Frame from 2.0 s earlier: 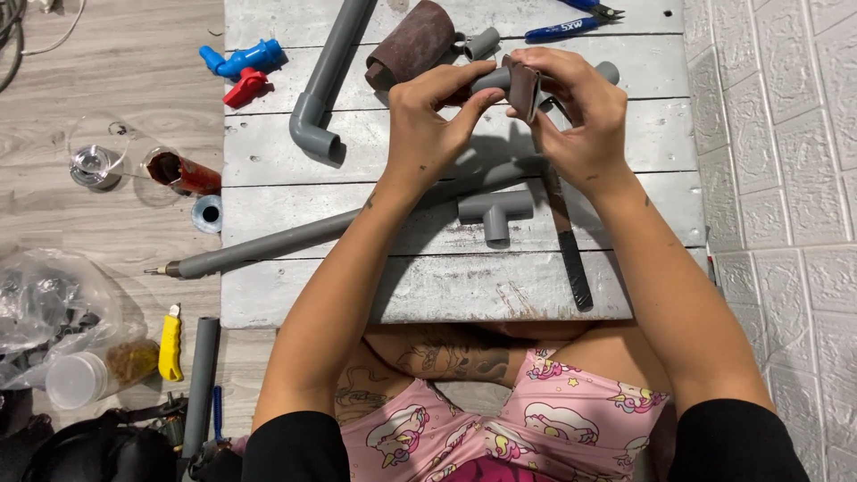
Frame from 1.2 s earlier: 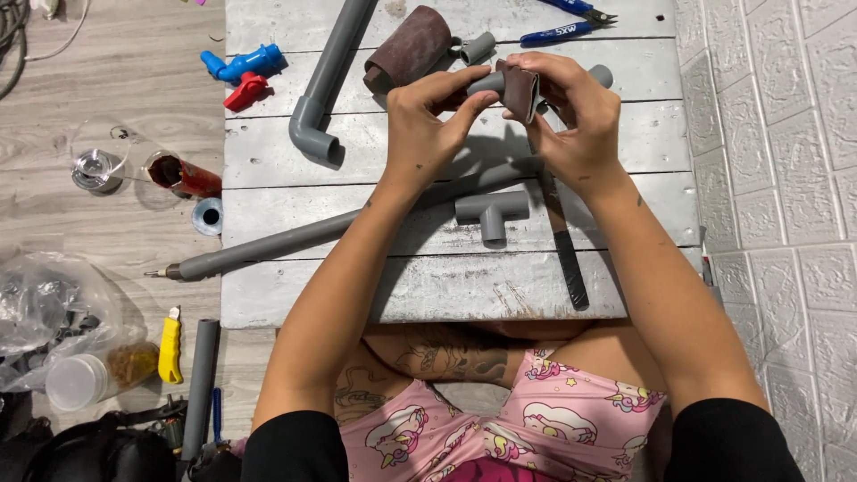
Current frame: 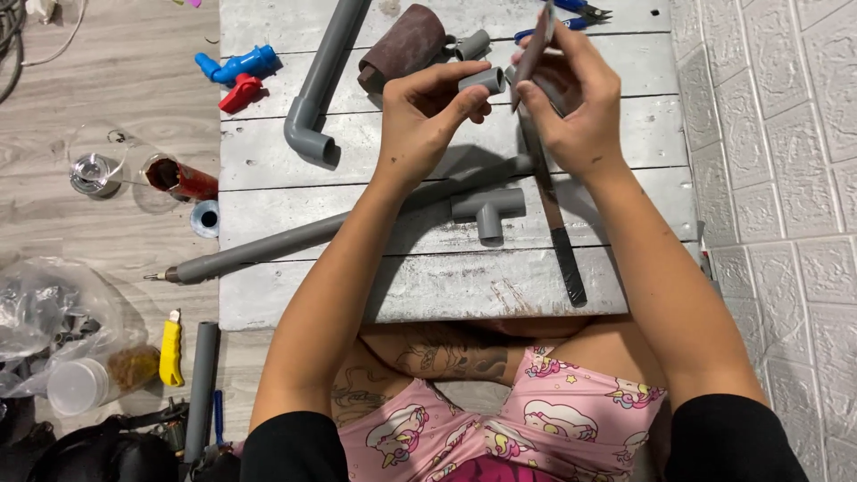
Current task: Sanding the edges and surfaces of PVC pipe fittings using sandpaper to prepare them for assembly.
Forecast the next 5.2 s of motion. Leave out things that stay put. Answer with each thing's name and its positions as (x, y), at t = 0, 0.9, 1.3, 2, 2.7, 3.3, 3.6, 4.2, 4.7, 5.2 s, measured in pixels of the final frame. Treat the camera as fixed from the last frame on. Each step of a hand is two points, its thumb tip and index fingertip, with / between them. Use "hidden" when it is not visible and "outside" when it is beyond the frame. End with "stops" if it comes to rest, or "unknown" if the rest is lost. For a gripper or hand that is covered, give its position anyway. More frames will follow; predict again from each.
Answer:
short gray PVC pipe piece: (482, 82) (488, 82) (475, 76) (517, 118) (507, 109) (488, 95) (471, 81) (484, 88) stops
flat folded brown sandpaper: (533, 51) (507, 77) (500, 94) (513, 74) (512, 80) (510, 88) (509, 74) (516, 85) stops
left hand: (485, 90)/(489, 69) (493, 94)/(490, 61) (485, 86)/(478, 61) (524, 134)/(524, 103) (516, 121)/(513, 95) (497, 105)/(493, 79) (482, 87)/(476, 54) (494, 96)/(494, 72) stops
right hand: (521, 78)/(539, 18) (516, 84)/(508, 39) (513, 92)/(487, 56) (534, 74)/(506, 59) (536, 79)/(514, 40) (529, 90)/(508, 43) (519, 83)/(523, 28) (493, 108)/(507, 52) (491, 113)/(503, 57) (494, 99)/(503, 57)

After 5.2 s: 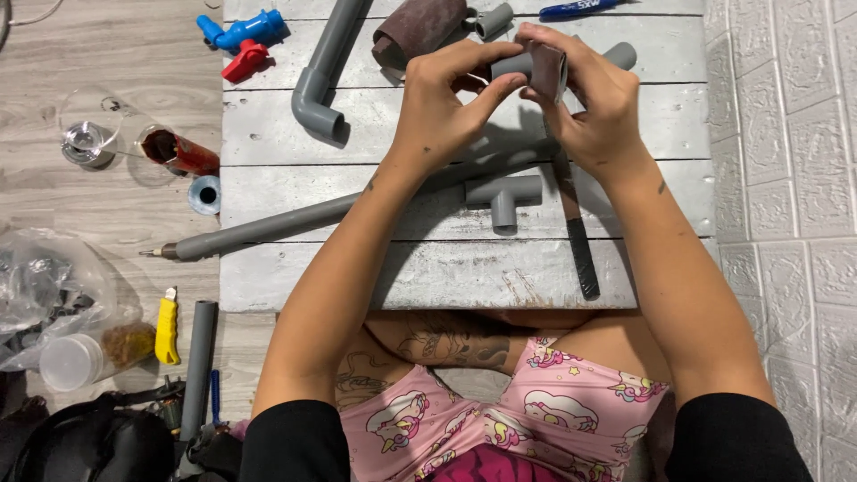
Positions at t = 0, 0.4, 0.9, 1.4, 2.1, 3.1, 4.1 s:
short gray PVC pipe piece: (513, 68) (512, 86) (516, 235) (489, 57) (516, 79) (539, 71) (539, 73)
flat folded brown sandpaper: (546, 71) (587, 40) (541, 65) (539, 76) (510, 65) (507, 55) (517, 62)
left hand: (521, 75)/(526, 49) (526, 95)/(528, 77) (500, 251)/(552, 229) (490, 65)/(500, 40) (528, 84)/(528, 66) (508, 77)/(468, 74) (501, 104)/(534, 19)
right hand: (518, 80)/(532, 33) (560, 75)/(591, 3) (529, 93)/outside (562, 73)/outside (524, 74)/(519, 60) (531, 78)/(540, 69) (519, 78)/(539, 67)

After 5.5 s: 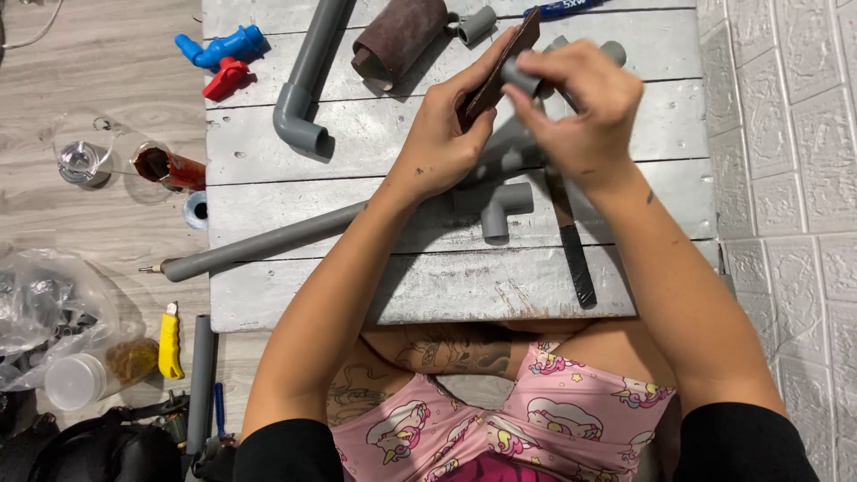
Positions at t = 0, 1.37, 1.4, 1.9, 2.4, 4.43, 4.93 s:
short gray PVC pipe piece: (524, 78) (550, 58) (549, 58) (548, 76) (547, 73) (523, 81) (515, 69)
flat folded brown sandpaper: (499, 68) (496, 100) (497, 101) (482, 92) (476, 82) (464, 115) (464, 115)
left hand: (491, 116)/(512, 29) (492, 128)/(522, 43) (492, 128)/(523, 42) (481, 111)/(514, 69) (474, 79)/(463, 86) unknown
right hand: (503, 82)/(520, 63) (522, 67)/(541, 54) (523, 64)/(545, 52) (513, 89)/(540, 64) (561, 58)/(574, 82) unknown

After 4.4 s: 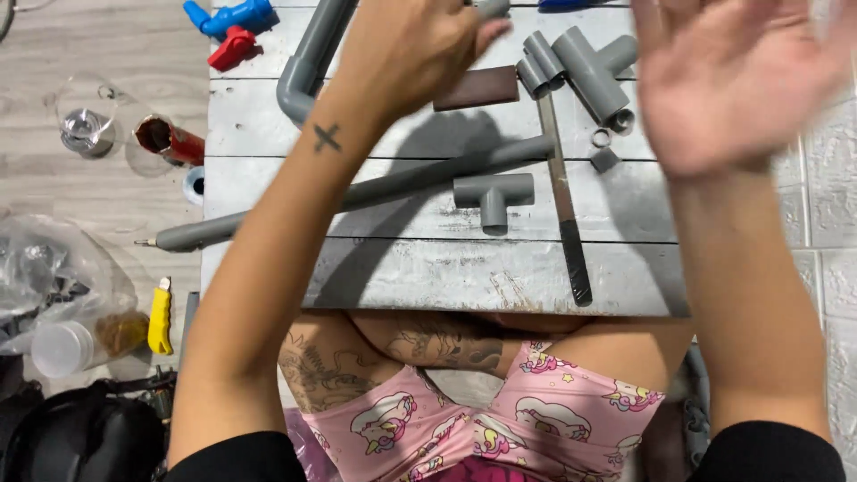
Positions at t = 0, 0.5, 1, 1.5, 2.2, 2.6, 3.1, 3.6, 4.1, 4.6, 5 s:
short gray PVC pipe piece: (530, 78) (522, 63) (511, 44) (472, 38) (475, 51) (479, 56) (477, 57) (475, 58) (483, 67) stops
flat folded brown sandpaper: (477, 88) (477, 88) (477, 88) (470, 85) outside (499, 25) (496, 27) (493, 37) (498, 43) (493, 47) (496, 40)

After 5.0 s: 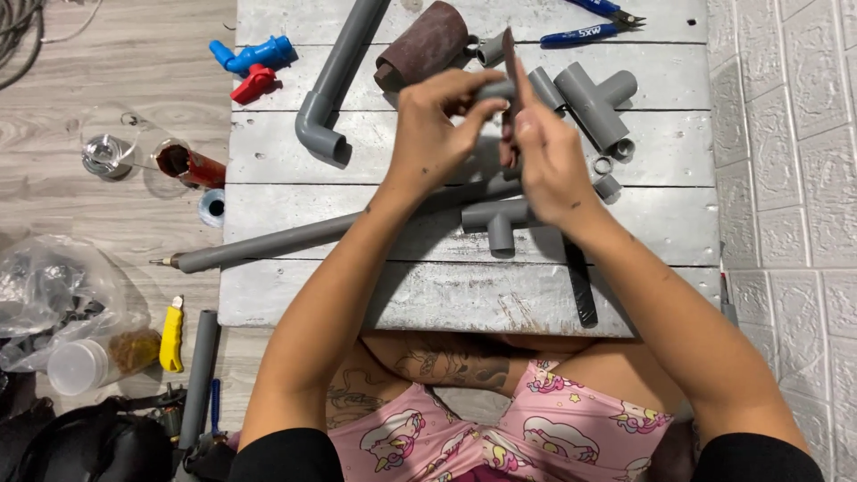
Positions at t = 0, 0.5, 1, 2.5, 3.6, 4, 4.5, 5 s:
short gray PVC pipe piece: (494, 92) (490, 88) (494, 91) (499, 96) (504, 103) (521, 133) (536, 259) (489, 107)
flat folded brown sandpaper: (512, 91) (521, 84) (517, 95) (517, 90) (519, 81) (547, 60) (536, 74) (542, 82)
left hand: (501, 100)/(505, 78) (499, 97)/(499, 74) (501, 98)/(499, 73) (506, 100)/(506, 79) (509, 103)/(509, 79) (533, 148)/(542, 125) (526, 264)/(555, 257) (482, 110)/(495, 87)
right hand: (522, 113)/(502, 79) (535, 108)/(533, 46) (503, 139)/(515, 57) (514, 128)/(513, 52) (512, 128)/(517, 46) (545, 103)/(558, 18) (530, 110)/(512, 81) (537, 99)/(548, 80)

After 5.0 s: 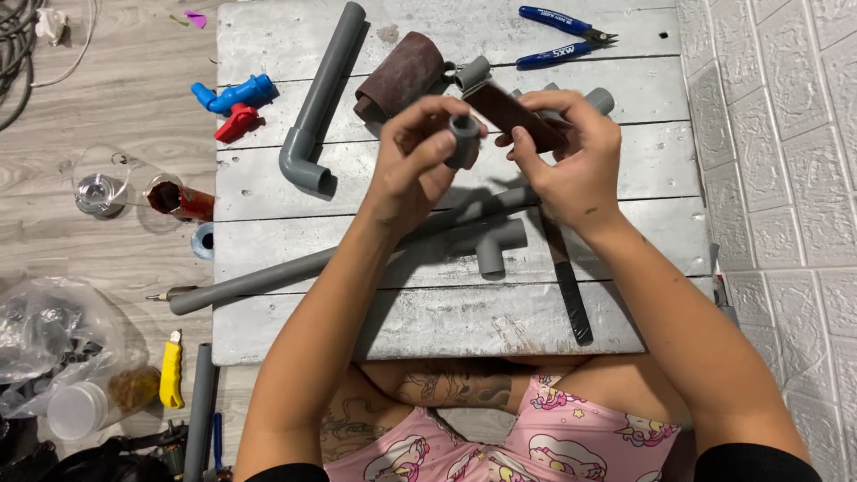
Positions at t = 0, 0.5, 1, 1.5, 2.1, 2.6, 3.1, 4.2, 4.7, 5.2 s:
short gray PVC pipe piece: (462, 141) (477, 124) (486, 132) (471, 118) (490, 133) (472, 120) (487, 129) (485, 132) (481, 130) (472, 126)
flat folded brown sandpaper: (512, 115) (522, 108) (506, 128) (496, 133) (503, 114) (495, 129) (504, 111) (501, 130) (502, 133) (505, 137)
left hand: (455, 145)/(467, 120) (483, 136)/(479, 112) (492, 142)/(486, 118) (484, 132)/(477, 102) (499, 144)/(497, 115) (486, 128)/(483, 104) (496, 141)/(493, 120) (493, 142)/(492, 115) (491, 138)/(492, 112) (478, 134)/(490, 116)
right hand: (511, 127)/(520, 108) (516, 142)/(526, 72) (502, 163)/(511, 82) (492, 163)/(498, 95) (507, 161)/(504, 88) (492, 161)/(495, 93) (512, 154)/(510, 73) (500, 159)/(496, 89) (501, 162)/(493, 96) (504, 160)/(485, 104)

